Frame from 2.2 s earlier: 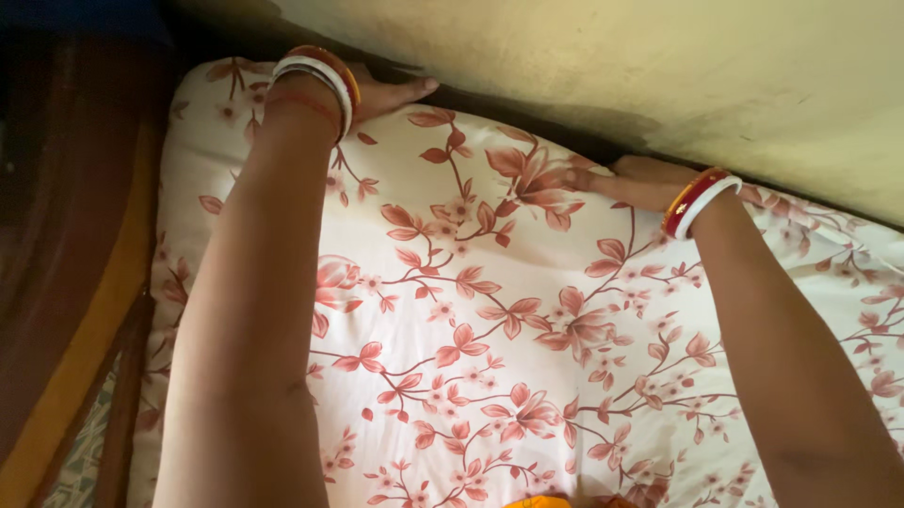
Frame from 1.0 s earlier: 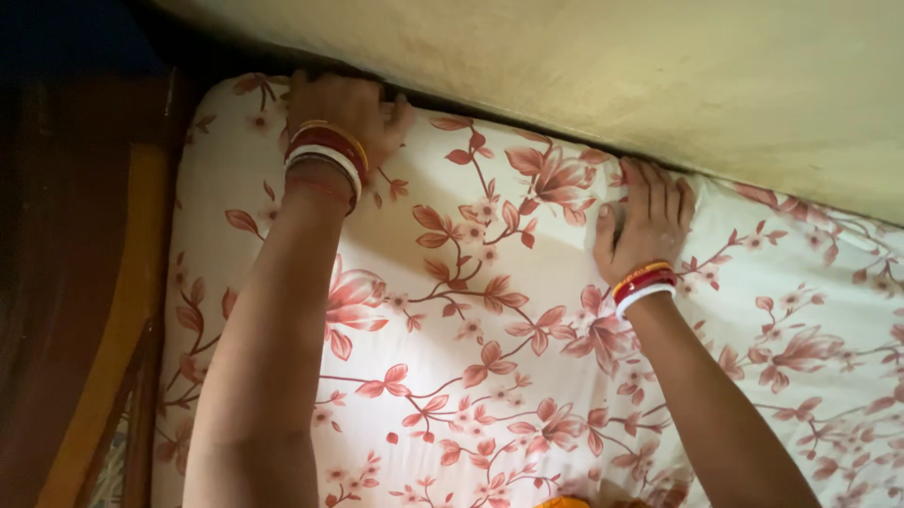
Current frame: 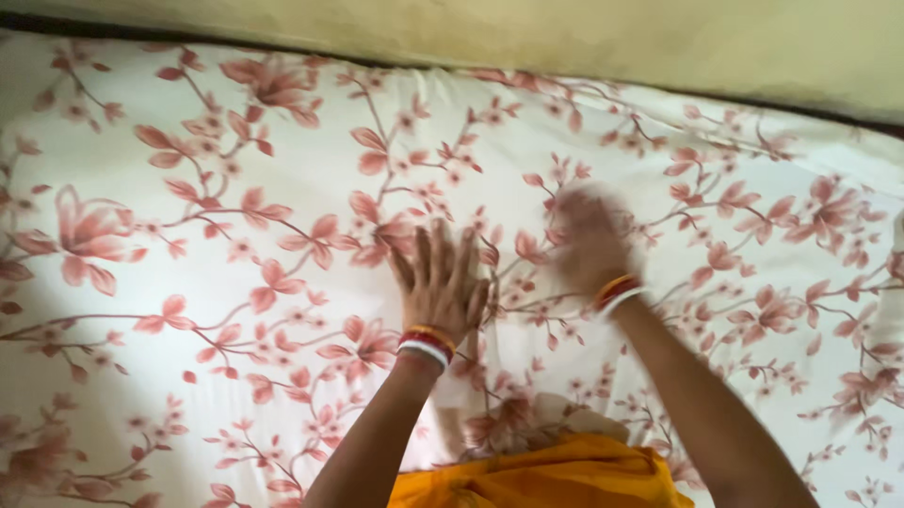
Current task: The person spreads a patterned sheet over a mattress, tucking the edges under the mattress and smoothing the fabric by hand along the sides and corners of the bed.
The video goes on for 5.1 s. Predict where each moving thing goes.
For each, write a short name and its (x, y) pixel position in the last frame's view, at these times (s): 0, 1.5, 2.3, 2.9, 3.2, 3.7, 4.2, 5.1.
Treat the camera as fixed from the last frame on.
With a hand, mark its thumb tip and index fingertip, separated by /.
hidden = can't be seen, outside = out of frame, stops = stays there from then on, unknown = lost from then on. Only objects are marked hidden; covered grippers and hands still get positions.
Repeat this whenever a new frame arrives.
white sheet with pink floral pattern: (445, 268) (507, 280) (607, 282) (623, 283) (601, 283) (583, 272) (583, 268) (572, 273)
left hand: (480, 280)/(458, 230) (570, 211)/(563, 140) (541, 193)/(534, 130) (647, 127)/(658, 124) (630, 86)/(628, 93) (556, 114)/(550, 86) (541, 92)/(510, 99) (560, 89)/(488, 124)
right hand: (534, 253)/(557, 208) (682, 230)/(705, 223) (744, 177)/(784, 166) (838, 141)/(828, 125) (853, 152)/(807, 144) (872, 128)/(845, 135) (785, 133)/(797, 157) (772, 126)/(798, 125)

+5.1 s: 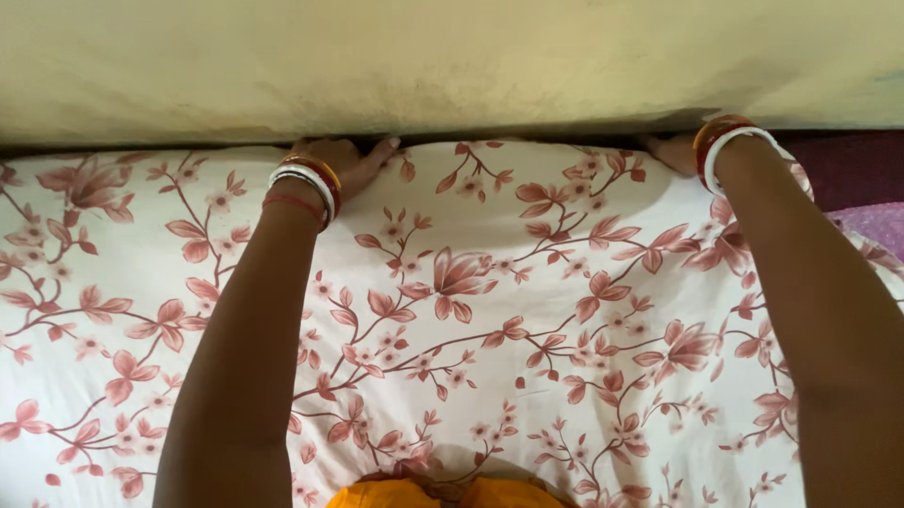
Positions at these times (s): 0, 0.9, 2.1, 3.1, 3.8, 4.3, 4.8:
white sheet with pink floral pattern: (459, 317) (444, 317) (452, 322) (475, 332) (627, 397) (709, 405) (858, 428)
left hand: (394, 144)/(345, 182) (426, 180)/(413, 147) (439, 170)/(422, 148) (508, 245)/(492, 180) (644, 380)/(679, 324) (786, 333)/(827, 279) (729, 326)/(740, 283)
right hand: (646, 142)/(683, 134) (648, 149)/(657, 148) (586, 138)/(617, 149) (570, 211)/(597, 165) (757, 358)/(816, 356) (885, 319)/outside outside

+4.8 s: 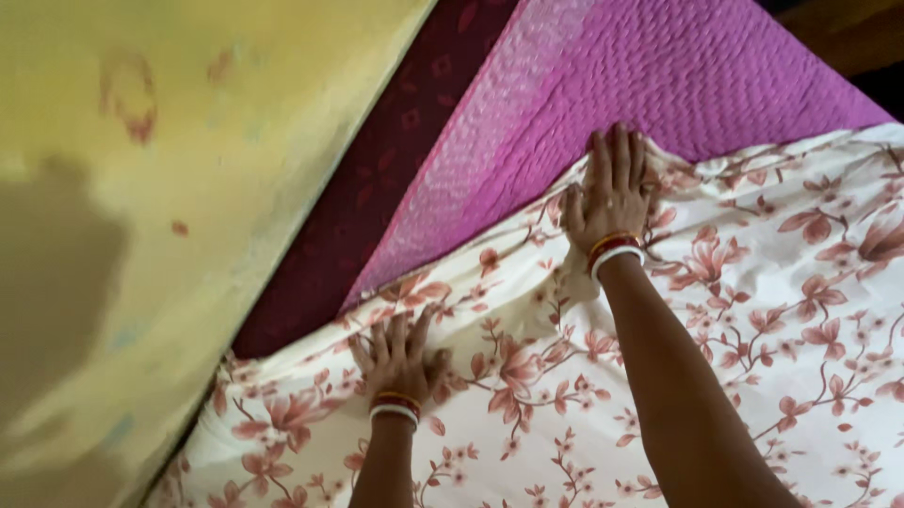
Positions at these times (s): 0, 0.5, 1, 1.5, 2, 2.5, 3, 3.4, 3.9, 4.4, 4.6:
white sheet with pink floral pattern: (558, 374) (677, 327) (698, 325) (613, 326) (582, 336) (506, 276) (524, 286) (527, 302) (521, 276) (485, 311) (459, 331)
left hand: (446, 353)/(425, 311) (435, 381)/(414, 348) (432, 383)/(409, 352) (425, 322)/(406, 312) (525, 168)/(495, 155) (828, 9)/outside (443, 125)/(405, 84) (437, 123)/(429, 116) (435, 93)/(436, 61) (493, 87)/(474, 40) (493, 207)/(457, 151)
right hand: (571, 185)/(602, 130) (568, 204)/(594, 148) (564, 212)/(586, 162) (565, 192)/(592, 142) (663, 119)/(689, 85) (483, 160)/(484, 112) (505, 115)/(518, 56) (614, 97)/(675, 51) (711, 34)/(695, 30) (388, 206)/(363, 166) (383, 194)/(364, 164)

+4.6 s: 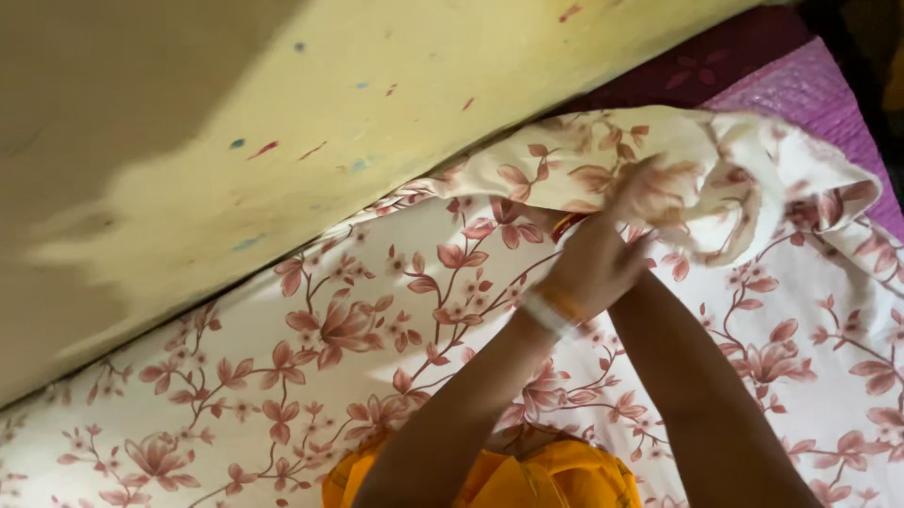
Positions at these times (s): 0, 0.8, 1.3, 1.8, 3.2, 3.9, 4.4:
white sheet with pink floral pattern: (537, 332) (481, 326) (465, 333) (472, 334) (531, 326) (688, 290) (787, 227)
left hand: (642, 238)/(646, 176) (351, 236)/(336, 229) (346, 232)/(347, 237) (339, 261)/(337, 263) (424, 260)/(407, 211) (718, 173)/(700, 130) (749, 121)/(759, 49)
right hand: (520, 182)/(520, 148) (509, 157)/(518, 150) (518, 169)/(550, 165) (543, 170)/(554, 166) (560, 216)/(628, 188) (785, 135)/(827, 121) (838, 116)/(864, 90)

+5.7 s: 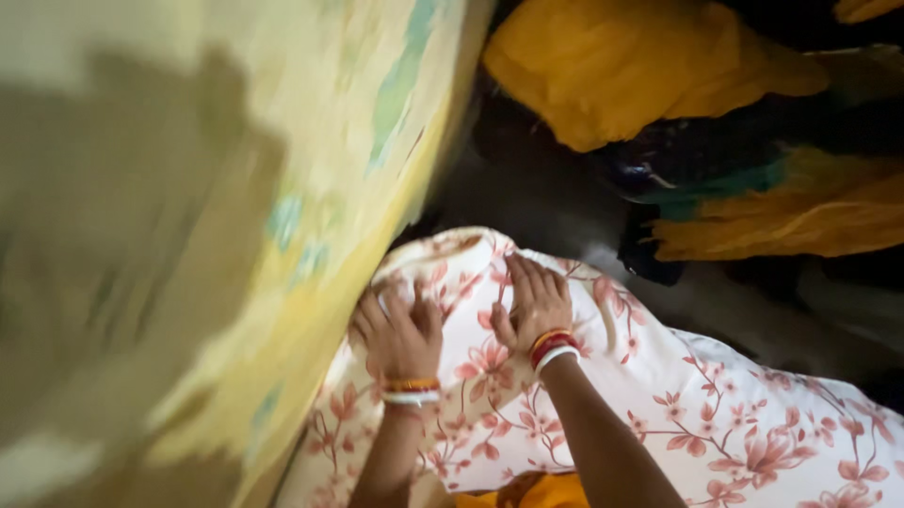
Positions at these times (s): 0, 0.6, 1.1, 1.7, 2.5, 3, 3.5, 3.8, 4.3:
white sheet with pink floral pattern: (537, 402) (473, 465) (449, 444) (439, 474) (454, 431) (445, 451) (468, 445) (500, 432) (524, 420)
left hand: (429, 303)/(396, 277) (434, 310)/(424, 284) (355, 408)/(313, 400) (324, 379)/(346, 363) (360, 340)/(361, 348) (492, 370)/(439, 304) (479, 333)/(507, 312) (516, 332)/(512, 269) (521, 283)/(474, 257)
right hand: (498, 305)/(514, 256) (431, 387)/(420, 360) (403, 260)/(425, 219) (413, 309)/(411, 277) (455, 226)/(462, 229) (471, 203)/(476, 203) (503, 396)/(492, 372) (495, 344)/(528, 272) (505, 323)/(542, 315)

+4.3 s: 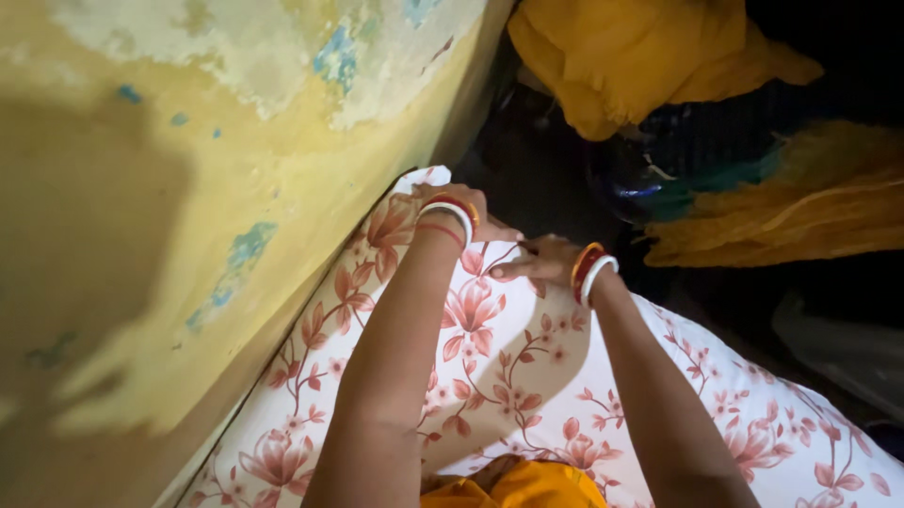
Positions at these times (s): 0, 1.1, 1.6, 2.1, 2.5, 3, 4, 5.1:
white sheet with pink floral pattern: (501, 381) (611, 400) (639, 442) (640, 460) (634, 463) (688, 488) outside outside
left hand: (514, 237)/(469, 213) (505, 260)/(502, 222) (496, 245)/(498, 220) (653, 315)/(621, 296) (636, 296)/(602, 299) (745, 450)/(766, 387) outside/(888, 470) (861, 502)/(882, 449)
right hand: (494, 273)/(530, 279) (525, 247)/(527, 248) (618, 372)/(655, 340) (672, 322)/(667, 329) (668, 315)/(662, 333) (772, 432)/(800, 403) outside outside

